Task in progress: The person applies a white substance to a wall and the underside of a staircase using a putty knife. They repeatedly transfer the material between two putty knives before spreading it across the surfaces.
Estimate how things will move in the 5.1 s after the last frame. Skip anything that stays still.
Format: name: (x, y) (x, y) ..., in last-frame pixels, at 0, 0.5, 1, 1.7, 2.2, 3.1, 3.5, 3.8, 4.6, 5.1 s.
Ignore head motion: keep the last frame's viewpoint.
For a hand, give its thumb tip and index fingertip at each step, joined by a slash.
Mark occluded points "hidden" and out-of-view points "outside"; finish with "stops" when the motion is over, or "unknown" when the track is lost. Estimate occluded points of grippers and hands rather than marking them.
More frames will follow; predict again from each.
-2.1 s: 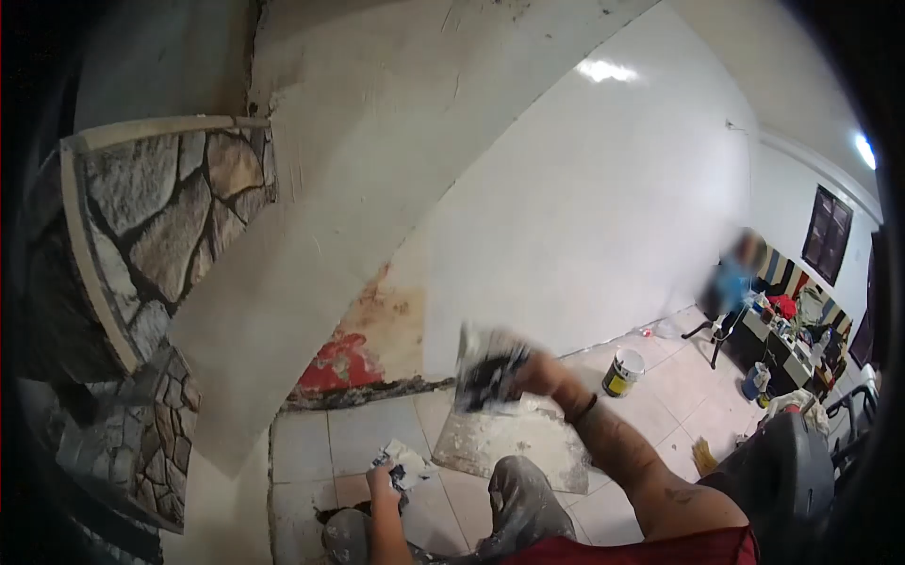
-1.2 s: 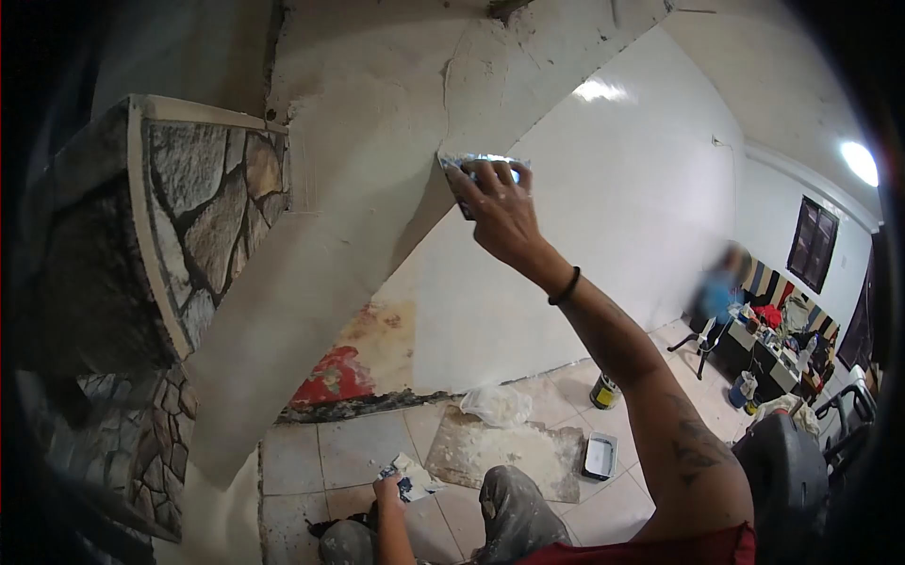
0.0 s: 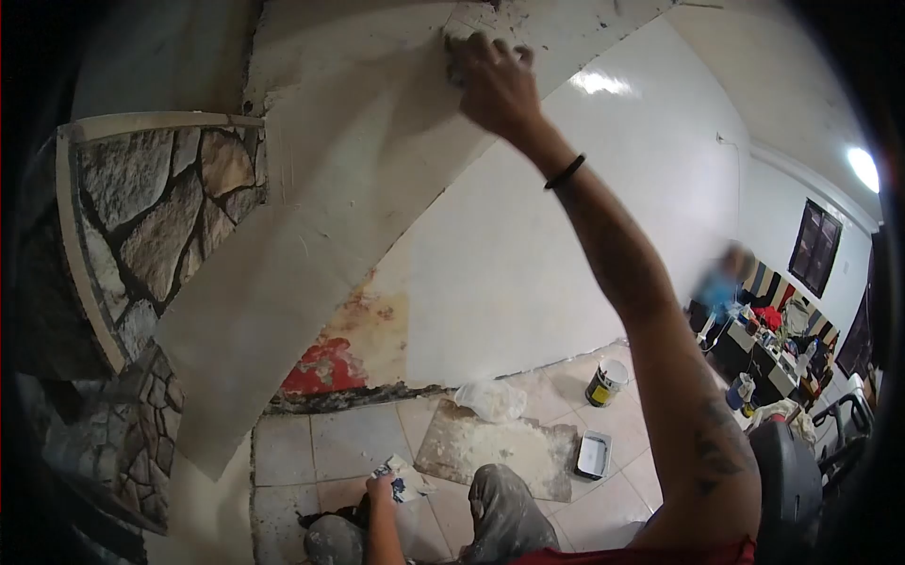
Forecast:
metal putty knife: (471, 56) (484, 62) (443, 186) (406, 180) (463, 101) (455, 489) (440, 487) (441, 501) (472, 411) (447, 79)
metal putty knife: (403, 479) (407, 480) (411, 478) (408, 479) (409, 476) (406, 481) (407, 487) (393, 489) (382, 482) (377, 484)
left hand: (393, 471)/(389, 467) (396, 473)/(391, 470) (400, 473)/(395, 467) (398, 474)/(395, 470) (403, 467)/(400, 463) (390, 475)/(389, 467) (396, 476)/(395, 472) (381, 481)/(379, 477) (363, 475)/(358, 470) (361, 477)/(362, 471)
right hand: (478, 78)/(457, 49) (503, 77)/(470, 47) (457, 201)/(434, 171) (420, 198)/(404, 165) (460, 124)/(441, 87) (481, 488)/(444, 481) (466, 493)/(432, 484) (468, 505)/(431, 499) (494, 409)/(469, 382) (476, 98)/(429, 62)

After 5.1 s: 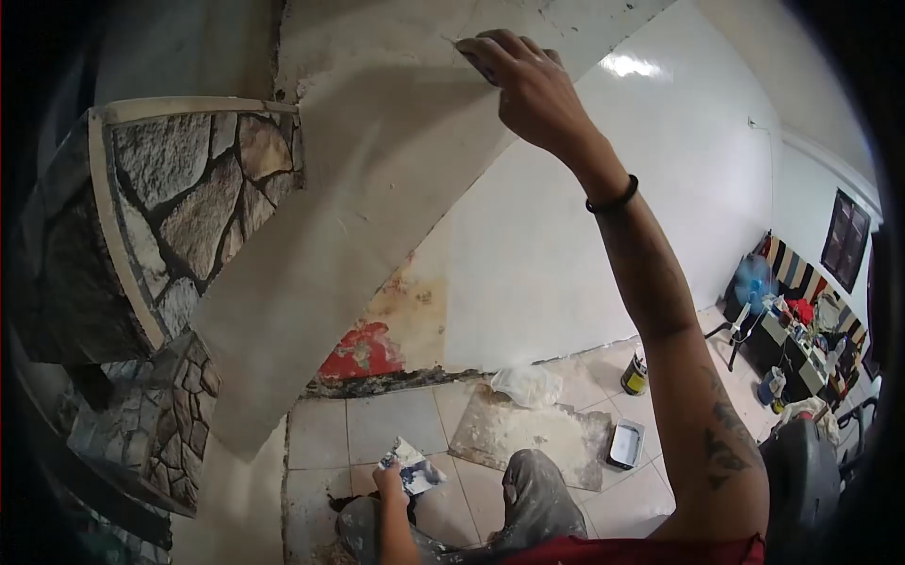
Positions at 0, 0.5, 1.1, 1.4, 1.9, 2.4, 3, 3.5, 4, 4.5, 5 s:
metal putty knife: (481, 61) (461, 164) (438, 155) (510, 55) (432, 141) (465, 91) (507, 71) (462, 39) (397, 197) (523, 29) (439, 363)
right hand: (511, 79)/(462, 44) (447, 193)/(428, 165) (412, 185)/(408, 149) (514, 71)/(496, 37) (425, 173)/(403, 129) (466, 110)/(457, 68) (516, 98)/(500, 54) (475, 57)/(457, 17) (417, 213)/(389, 176) (539, 57)/(515, 18) (461, 377)/(439, 348)

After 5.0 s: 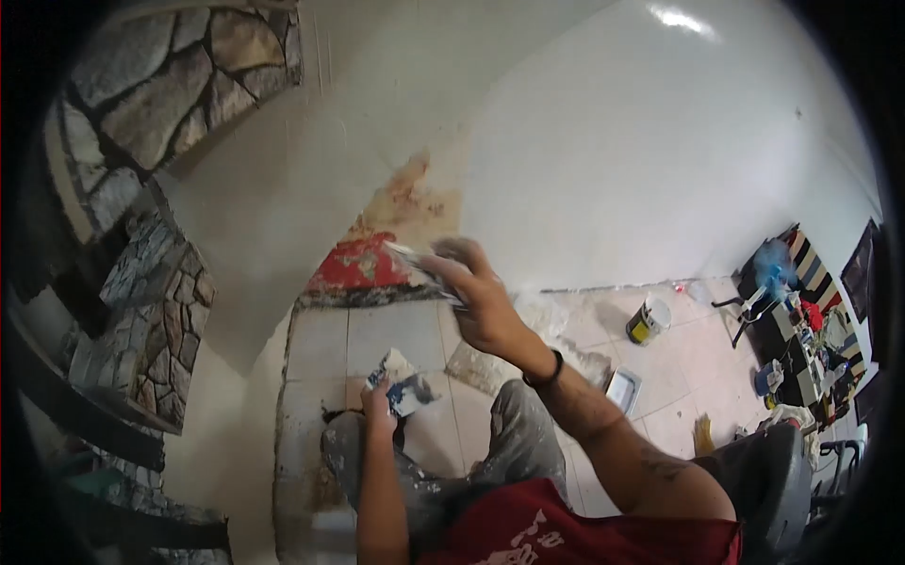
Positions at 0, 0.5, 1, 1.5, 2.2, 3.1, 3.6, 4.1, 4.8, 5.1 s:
metal putty knife: (428, 273) (472, 399) (487, 395) (462, 436) (453, 415) (584, 101) outside outside outside outside
metal putty knife: (402, 384) (430, 403) (439, 409) (422, 409) (425, 414) (414, 379) (417, 378) (420, 376) stops
left hand: (388, 376)/(388, 371) (416, 398)/(415, 390) (425, 396)/(425, 394) (407, 397)/(411, 400) (412, 404)/(414, 405) (400, 366)/(398, 362) (402, 366)/(403, 361) (407, 365)/(408, 360) stops
right hand: (452, 290)/(429, 256) (485, 415)/(463, 385) (510, 407)/(481, 386) (487, 444)/(453, 430) (477, 420)/(439, 408) (610, 143)/(584, 81) outside outside outside outside

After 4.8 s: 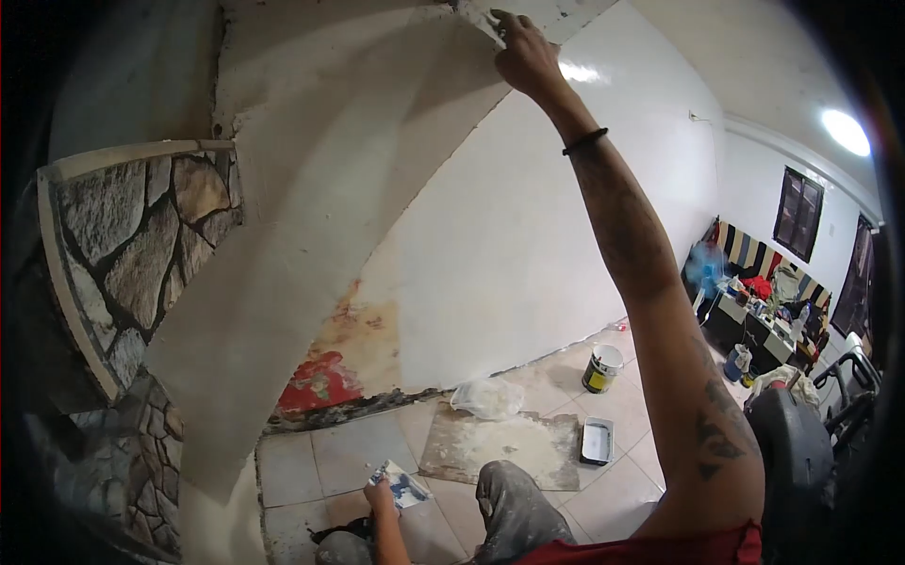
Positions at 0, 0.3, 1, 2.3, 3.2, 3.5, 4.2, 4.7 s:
metal putty knife: (495, 28) (435, 89) (420, 145) (449, 73) (355, 199) (414, 371) (457, 486) (417, 494)
metal putty knife: (400, 484) (404, 483) (406, 485) (403, 489) (406, 482) (393, 479) (413, 503) (405, 509)
left hand: (384, 477)/(382, 474) (388, 474)/(388, 473) (390, 473)/(392, 474) (387, 478)/(385, 475) (391, 473)/(391, 469) (373, 474)/(373, 475) (393, 500)/(394, 493) (389, 495)/(395, 497)
right hand: (508, 50)/(491, 13) (454, 110)/(437, 74) (441, 165)/(426, 128) (450, 100)/(454, 70) (336, 221)/(323, 183) (428, 394)/(403, 352) (481, 497)/(451, 488) (443, 497)/(411, 491)

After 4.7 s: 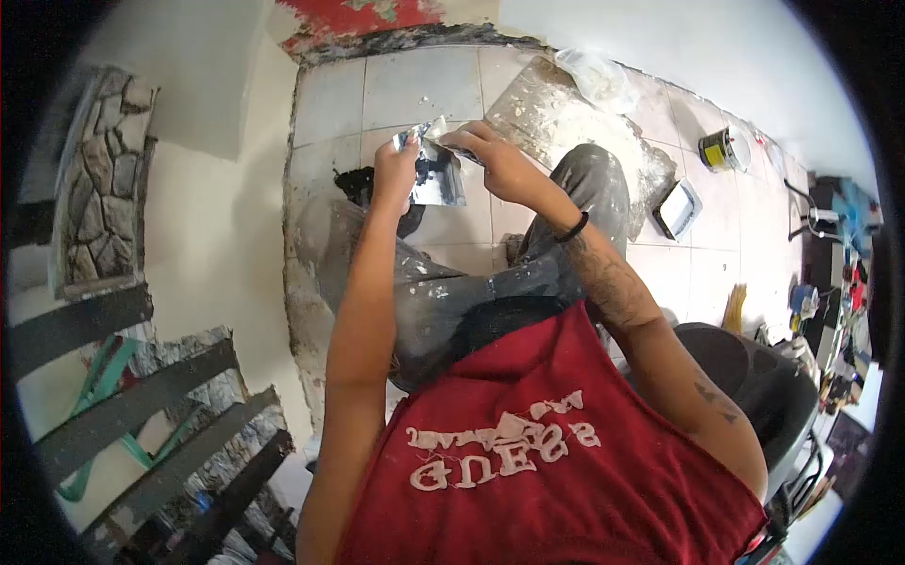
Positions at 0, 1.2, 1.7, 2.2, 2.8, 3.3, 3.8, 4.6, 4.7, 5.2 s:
metal putty knife: (455, 145) (481, 152) (447, 166) (456, 150) (443, 162) (558, 18) hidden hidden hidden hidden
metal putty knife: (433, 164) (426, 152) (418, 154) (421, 152) (414, 155) (404, 114) (449, 129) (452, 122) (454, 122) (453, 133)
left hand: (417, 138)/(425, 142) (399, 140)/(409, 130) (403, 140)/(407, 138) (396, 142)/(404, 134) (402, 145)/(401, 143) (389, 99)/(388, 93) (438, 109)/(434, 104) (445, 107)/(438, 103) (446, 106)/(439, 102) (448, 116)/(437, 111)
right hand: (492, 163)/(448, 139) (508, 168)/(467, 142) (475, 180)/(430, 156) (497, 167)/(448, 141) (474, 180)/(428, 154) (603, 20)/outside unknown

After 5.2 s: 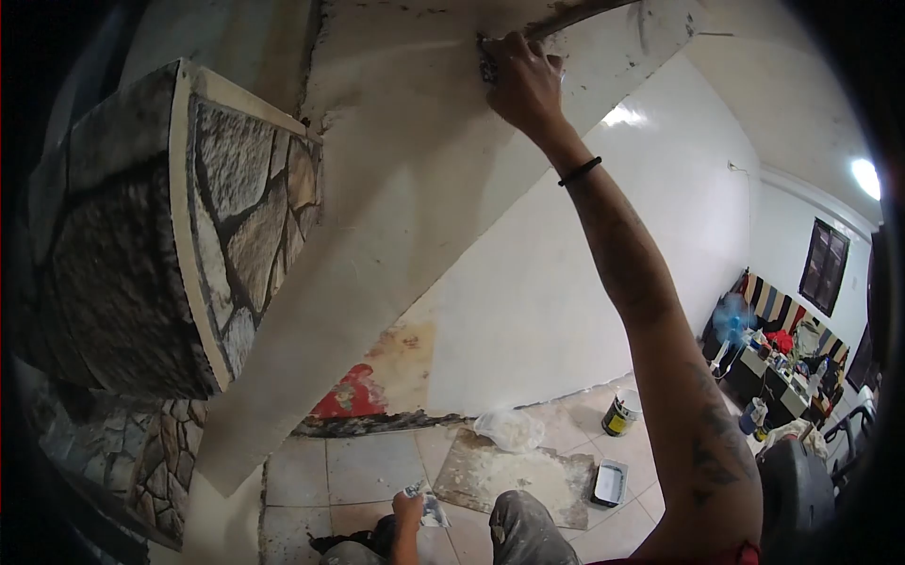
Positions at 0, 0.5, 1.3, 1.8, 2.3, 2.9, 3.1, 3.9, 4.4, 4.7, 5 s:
metal putty knife: (492, 59) (505, 90) (501, 47) (504, 83) (496, 40) (515, 70) (526, 45) (488, 44) (468, 320) (483, 465) (457, 501)
right hand: (505, 79)/(489, 47) (519, 110)/(501, 78) (505, 65)/(497, 32) (521, 99)/(491, 69) (503, 66)/(490, 32) (539, 91)/(507, 54) (540, 62)/(517, 27) (493, 59)/(482, 29) (485, 341)/(462, 310) (501, 478)/(487, 440) (471, 507)/(444, 488)

